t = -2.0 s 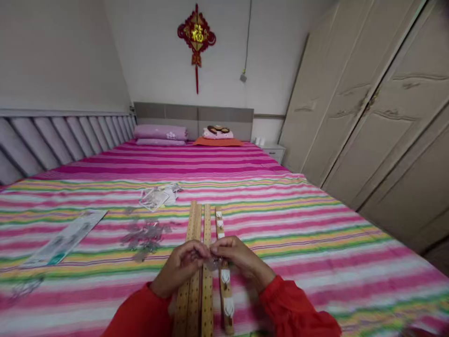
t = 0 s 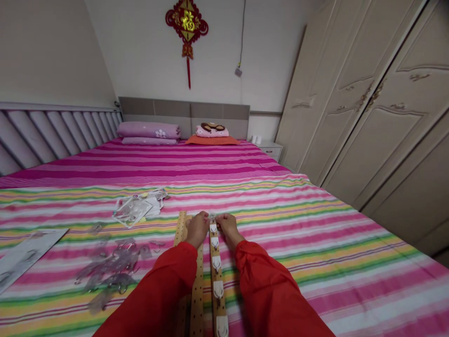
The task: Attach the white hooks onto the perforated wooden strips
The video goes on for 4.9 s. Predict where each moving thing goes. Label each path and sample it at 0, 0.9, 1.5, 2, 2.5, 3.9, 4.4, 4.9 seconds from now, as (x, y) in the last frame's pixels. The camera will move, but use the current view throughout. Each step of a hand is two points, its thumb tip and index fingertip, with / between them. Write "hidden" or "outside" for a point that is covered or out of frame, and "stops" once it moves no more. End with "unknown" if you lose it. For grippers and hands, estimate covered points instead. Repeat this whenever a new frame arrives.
wooden strip with white hooks: (217, 268) (217, 268) (217, 268) (217, 268) (218, 270) (239, 265) (291, 258) (293, 261)
clear adhesive hook: (213, 218) (213, 222) (212, 221) (212, 221) (212, 221) (220, 219) (273, 212) (270, 211)
left hand: (207, 220)/(208, 217) (208, 221)/(210, 220) (204, 221)/(207, 224) (152, 305)/(156, 294) (137, 315)/(143, 303) (141, 313)/(146, 303) stops
right hand: (216, 219)/(217, 220) (214, 221)/(217, 221) (219, 220)/(221, 226) (240, 291)/(239, 296) outside outside (326, 325)/(319, 319) outside

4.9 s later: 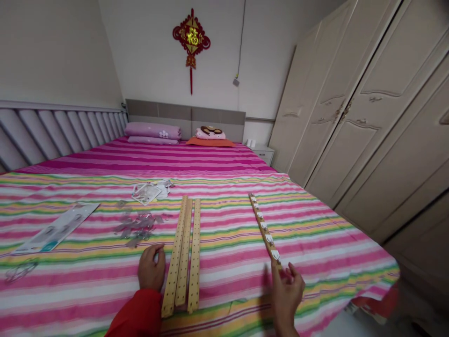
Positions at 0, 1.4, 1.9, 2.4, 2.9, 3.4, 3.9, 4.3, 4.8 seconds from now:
perforated wooden strip: (196, 246) hidden hidden hidden (209, 249) stops
clear adhesive hook: hidden hidden hidden (163, 217) (185, 272) (206, 310) (215, 299) (216, 301) (217, 303)
left hand: (162, 249)/(163, 246) (161, 233)/(164, 230) (163, 213)/(165, 215) (163, 219)/(161, 219) (180, 270)/(183, 272) (206, 302)/(209, 292) (209, 286)/(207, 277) (215, 295)/(211, 289) (215, 295)/(211, 291)

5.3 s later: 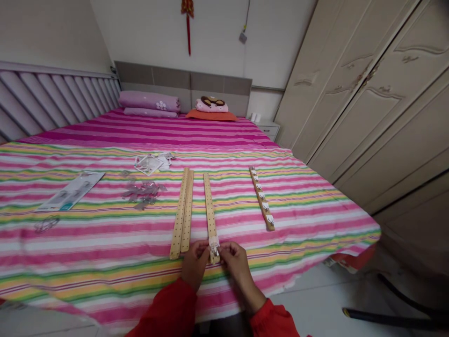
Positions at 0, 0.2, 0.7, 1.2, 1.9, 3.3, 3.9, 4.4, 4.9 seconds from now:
clear adhesive hook: hidden hidden hidden hidden hidden (177, 219) (209, 220) (208, 223) (208, 224)
left hand: (213, 246)/(210, 244) (213, 245)/(210, 244) (213, 246)/(209, 245) (215, 235)/(214, 248) (202, 232)/(211, 245) (172, 215)/(169, 214) (207, 213)/(204, 216) (205, 216)/(205, 217) (203, 219)/(204, 219)
right hand: (218, 246)/(220, 249) (217, 247)/(219, 250) (217, 247)/(220, 250) (216, 248)/(216, 258) (212, 244)/(211, 250) (210, 229)/(210, 235) (214, 221)/(216, 228) stops

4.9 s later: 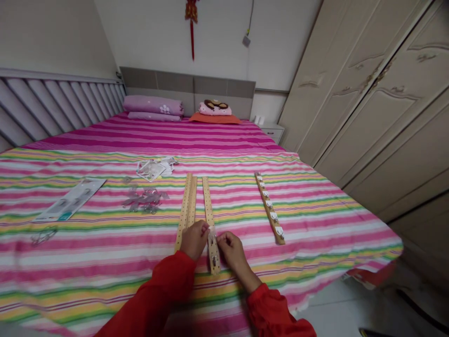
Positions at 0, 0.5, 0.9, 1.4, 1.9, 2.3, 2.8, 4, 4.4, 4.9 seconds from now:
clear adhesive hook: hidden hidden hidden hidden hidden hidden hidden (208, 231) (211, 222) (210, 219)
left hand: (206, 230)/(208, 230) (206, 231)/(208, 229) (206, 230)/(208, 226) (206, 240)/(209, 231) (207, 241)/(209, 231) (168, 211)/(171, 209) (162, 195)/(164, 196) (205, 223)/(203, 225) (209, 220)/(206, 213) (207, 220)/(207, 215)
right hand: (218, 237)/(220, 243) (218, 237)/(221, 244) (220, 234)/(216, 231) (218, 237)/(211, 227) (218, 239)/(212, 227) (220, 233)/(219, 228) (221, 233)/(217, 233) (214, 231)/(215, 230) (215, 222)/(217, 221) (215, 220)/(216, 219)

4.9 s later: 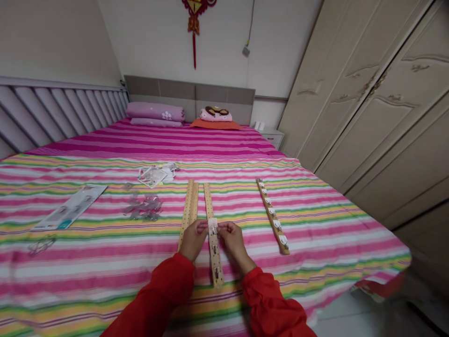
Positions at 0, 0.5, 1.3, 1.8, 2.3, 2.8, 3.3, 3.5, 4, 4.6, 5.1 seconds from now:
clear adhesive hook: hidden hidden hidden hidden hidden (147, 209) (173, 219) (190, 224) (209, 226) (209, 229) (210, 217)
left hand: (209, 228)/(209, 223) (209, 230)/(211, 224) (207, 231)/(212, 225) (207, 232)/(213, 228) (164, 221)/(165, 217) (155, 216)/(156, 215) (169, 222)/(167, 217) (185, 224)/(184, 220) (206, 224)/(202, 222) (208, 226)/(210, 225) (208, 214)/(205, 216)
right hand: (217, 228)/(218, 227) (217, 228)/(217, 228) (216, 228)/(214, 219) (214, 230)/(209, 222) (219, 225)/(218, 221) (219, 226)/(218, 223) (219, 226)/(217, 225) (214, 226)/(213, 228) (214, 225)/(215, 225) (215, 225)/(204, 223) (217, 214)/(216, 214)

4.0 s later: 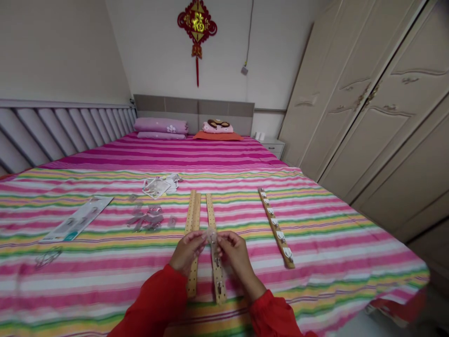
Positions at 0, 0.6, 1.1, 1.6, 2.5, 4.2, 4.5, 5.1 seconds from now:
clear adhesive hook: (211, 238) (211, 241) (212, 228) stops
clear adhesive hook: (172, 222) (172, 222) (172, 222) (172, 222) (172, 222) (171, 221) (172, 217) (190, 210)
left hand: (209, 235)/(204, 234) (210, 238)/(212, 236) (210, 225)/(208, 227) (210, 222)/(209, 223) (208, 227)/(211, 226) (169, 226)/(173, 224) (167, 219)/(165, 217) (190, 219)/(190, 215)
right hand: (217, 237)/(217, 237) (217, 237)/(206, 234) (219, 225)/(219, 226) (216, 221)/(217, 220) (216, 223)/(214, 222) (221, 222)/(220, 217) (221, 222)/(220, 217) (224, 219)/(223, 220)

